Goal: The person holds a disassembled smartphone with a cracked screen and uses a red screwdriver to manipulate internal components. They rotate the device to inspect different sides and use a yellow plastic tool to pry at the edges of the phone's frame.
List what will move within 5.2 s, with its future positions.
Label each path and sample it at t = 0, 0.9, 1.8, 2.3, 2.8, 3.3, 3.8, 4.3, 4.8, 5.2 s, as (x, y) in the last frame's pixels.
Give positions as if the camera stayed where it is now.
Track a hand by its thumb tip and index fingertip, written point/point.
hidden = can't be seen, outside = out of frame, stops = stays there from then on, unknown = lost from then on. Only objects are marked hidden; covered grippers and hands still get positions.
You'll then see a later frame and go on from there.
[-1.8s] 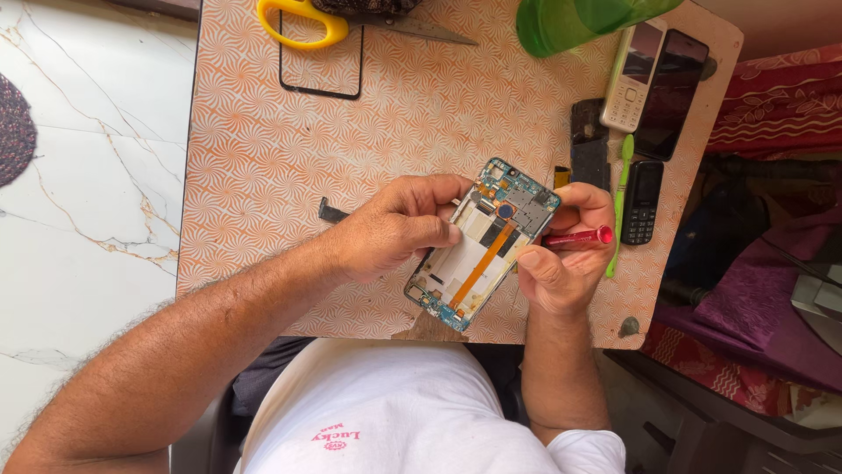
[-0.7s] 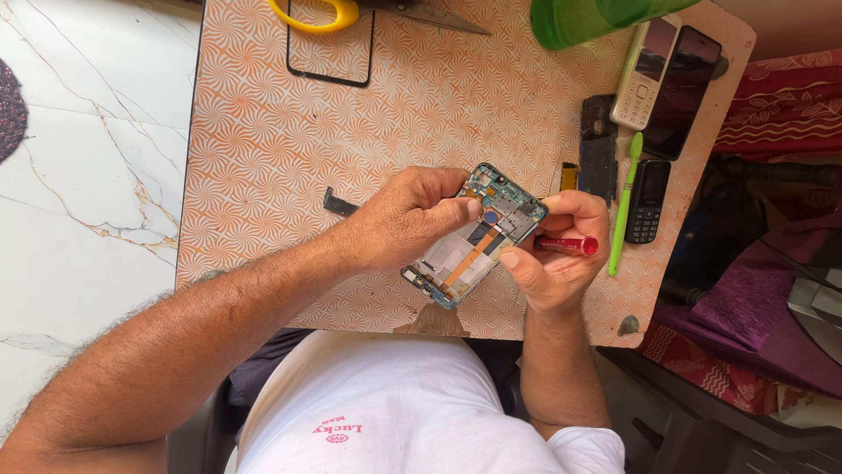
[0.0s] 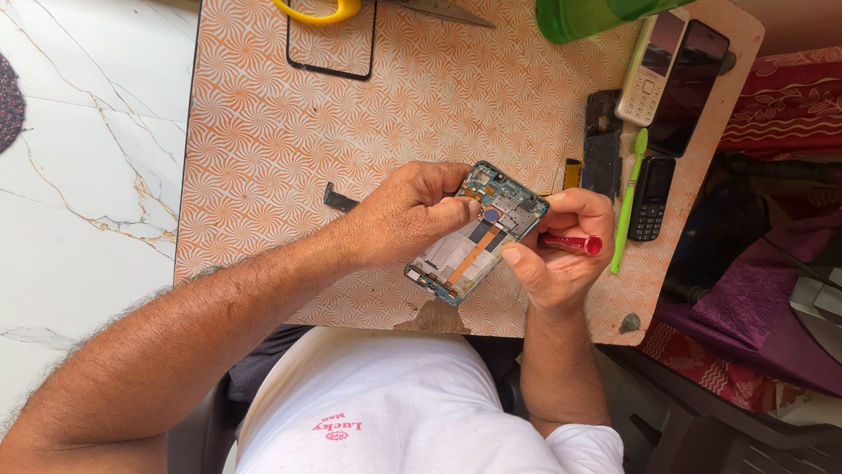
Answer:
disassembled smartphone with cracked screen: (476, 234) (491, 247) stops
red screwdriver: (570, 244) (588, 241) stops
left hand: (472, 210)/(490, 210) (477, 231)/(513, 180) (473, 236)/(515, 179) (472, 235)/(513, 179) (472, 235)/(511, 179) (474, 234)/(510, 178) (471, 235)/(510, 179) (462, 243)/(514, 180) stops
right hand: (510, 247)/(560, 202) (541, 249)/(576, 201) (538, 258)/(585, 211) (539, 255)/(583, 210) stops

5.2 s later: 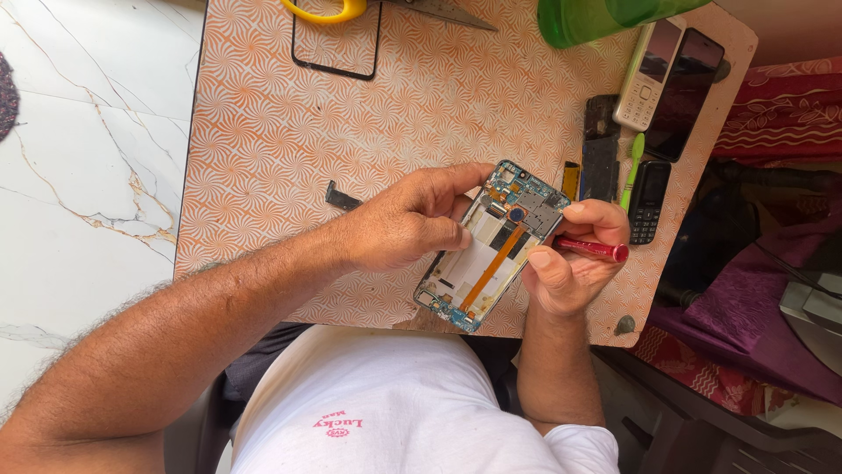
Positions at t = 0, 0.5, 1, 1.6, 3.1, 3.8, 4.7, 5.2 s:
right hand: (541, 250)/(579, 212) (541, 247)/(579, 209) (535, 249)/(574, 212) (535, 249)/(575, 211) (526, 244)/(566, 209) stops

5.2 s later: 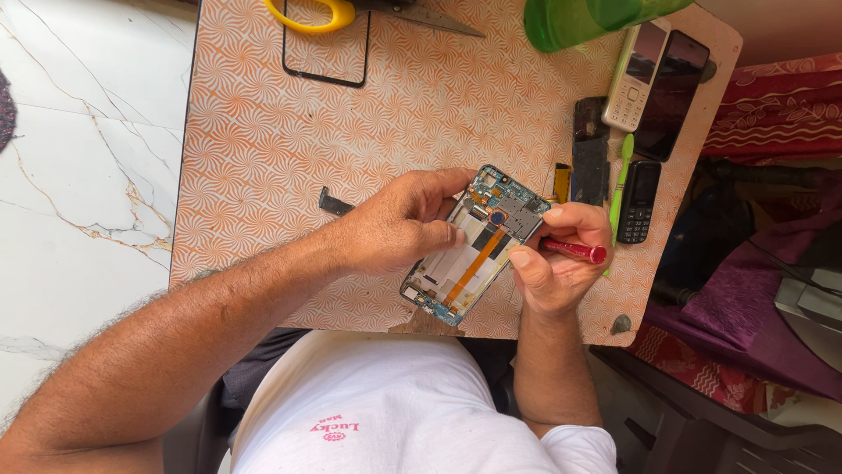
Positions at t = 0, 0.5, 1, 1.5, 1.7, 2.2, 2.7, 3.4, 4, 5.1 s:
disassembled smartphone with cracked screen: (475, 245) (475, 244) (475, 246) (474, 242) (475, 243) (471, 229) (468, 226) (469, 227) (470, 231) (469, 234)
red screwdriver: (572, 250) (572, 249) (571, 248) (570, 245) (570, 245) (617, 251) (537, 252) (519, 275) (517, 280) (535, 291)
left hand: (459, 242)/(497, 186) (458, 241)/(498, 184) (460, 243)/(499, 190) (461, 241)/(497, 191) (459, 240)/(497, 188) (454, 226)/(485, 187) (451, 225)/(480, 169) (453, 224)/(487, 180) (455, 228)/(491, 185) (456, 231)/(491, 192)
right hand: (519, 250)/(558, 215) (520, 249)/(567, 212) (520, 250)/(563, 216) (518, 248)/(562, 211) (517, 247)/(561, 212) (622, 255)/(606, 237) (488, 225)/(501, 217) (480, 253)/(496, 222) (475, 258)/(495, 227) (488, 265)/(520, 241)

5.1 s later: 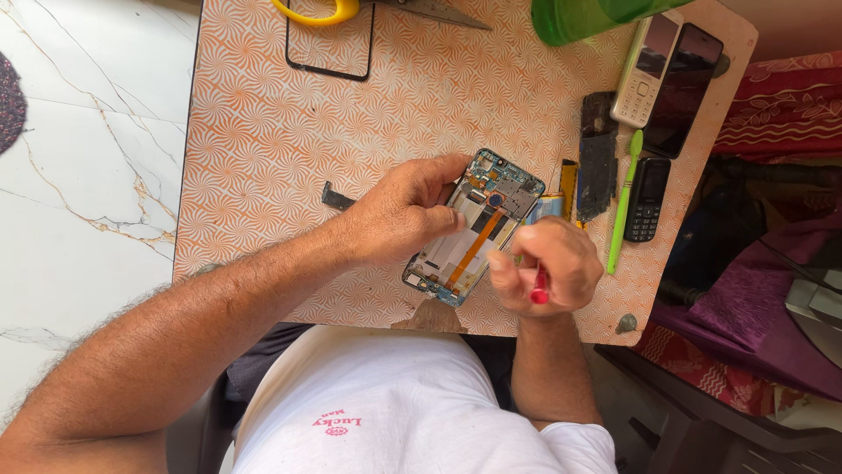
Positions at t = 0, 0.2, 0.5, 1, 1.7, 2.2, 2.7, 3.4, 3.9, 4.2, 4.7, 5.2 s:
disassembled smartphone with cracked screen: (474, 228) (473, 227) (475, 230) (477, 237) (477, 240) (472, 246) (474, 246) (465, 244) (482, 254) (495, 258) stops
red screwdriver: (541, 284) (523, 292) (594, 286) (599, 259) (586, 253) (585, 263) (586, 262) (580, 267) (595, 241) (594, 228) stops
left hand: (461, 224)/(497, 186) (458, 223)/(495, 181) (458, 229)/(501, 184) (456, 230)/(506, 186) (469, 207)/(501, 204) (464, 210)/(492, 215) (466, 209)/(496, 208) (470, 207)/(477, 228) (483, 242)/(511, 221) (491, 267)/(510, 225) (487, 268)/(506, 219) (476, 283)/(501, 218)
right hand: (493, 259)/(526, 235) (475, 263)/(501, 233) (590, 270)/(591, 227) (606, 259)/(588, 222) (547, 229)/(563, 201) (544, 247)/(564, 217) (544, 245)/(566, 218) (534, 250)/(559, 224) (554, 228)/(572, 200) (551, 224)/(563, 195) stops

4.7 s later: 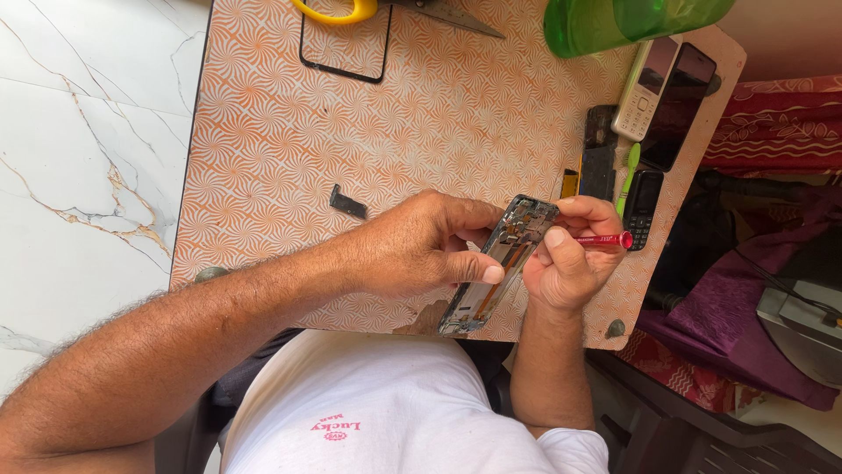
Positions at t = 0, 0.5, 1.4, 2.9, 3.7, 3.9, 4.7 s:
disassembled smartphone with cracked screen: (500, 266) (502, 266) (509, 256) (492, 271) (495, 258) (495, 255) (489, 250)
red screwdriver: (599, 241) (599, 237) (587, 206) (623, 230) (620, 252) (622, 251) (526, 316)
left hand: (497, 279)/(514, 229) (485, 292)/(508, 227) (473, 270)/(525, 212) (470, 282)/(528, 265) (480, 240)/(509, 272) (486, 244)/(520, 255) (477, 203)/(504, 261)
right hand: (556, 234)/(569, 206) (557, 230)/(571, 203) (549, 208)/(553, 184) (563, 233)/(565, 194) (554, 240)/(580, 205) (550, 231)/(579, 204) (496, 260)/(504, 247)

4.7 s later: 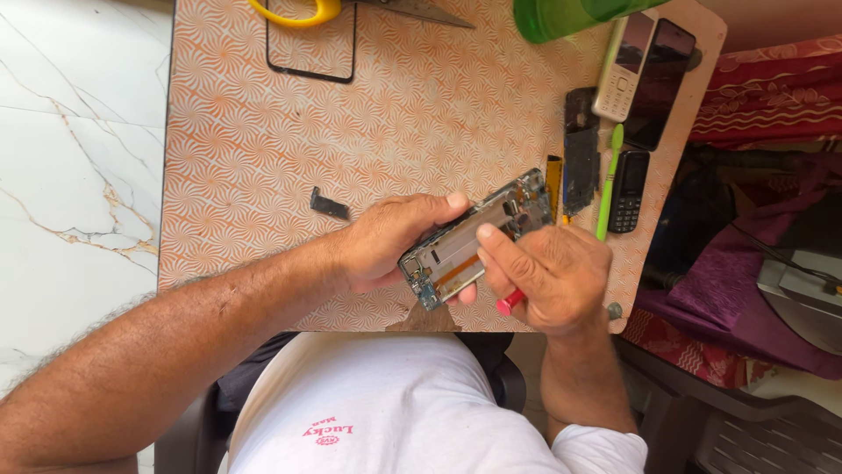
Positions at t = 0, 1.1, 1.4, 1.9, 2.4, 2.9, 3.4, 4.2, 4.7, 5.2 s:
disassembled smartphone with cracked screen: (474, 238) (497, 200) (503, 204) (487, 229) (485, 227) (482, 226) (485, 207) (484, 221) (482, 236) (481, 238)
red screwdriver: (510, 300) (555, 264) (575, 227) (524, 221) (516, 220) (515, 218) (541, 218) (520, 218) (533, 234) (533, 237)
left hand: (456, 192)/(490, 248) (479, 245)/(489, 158) (470, 207)/(487, 163) (474, 214)/(473, 194) (474, 215)/(469, 192) (478, 222)/(471, 192) (472, 210)/(473, 174) (469, 214)/(480, 190) (467, 201)/(475, 204) (464, 197)/(471, 209)
right hand: (479, 248)/(482, 233) (493, 258)/(518, 209) (533, 225)/(524, 197) (497, 219)/(473, 211) (497, 223)/(479, 212) (494, 220)/(473, 210) (509, 215)/(500, 201) (490, 218)/(474, 212) (501, 234)/(483, 223) (502, 237)/(486, 224)

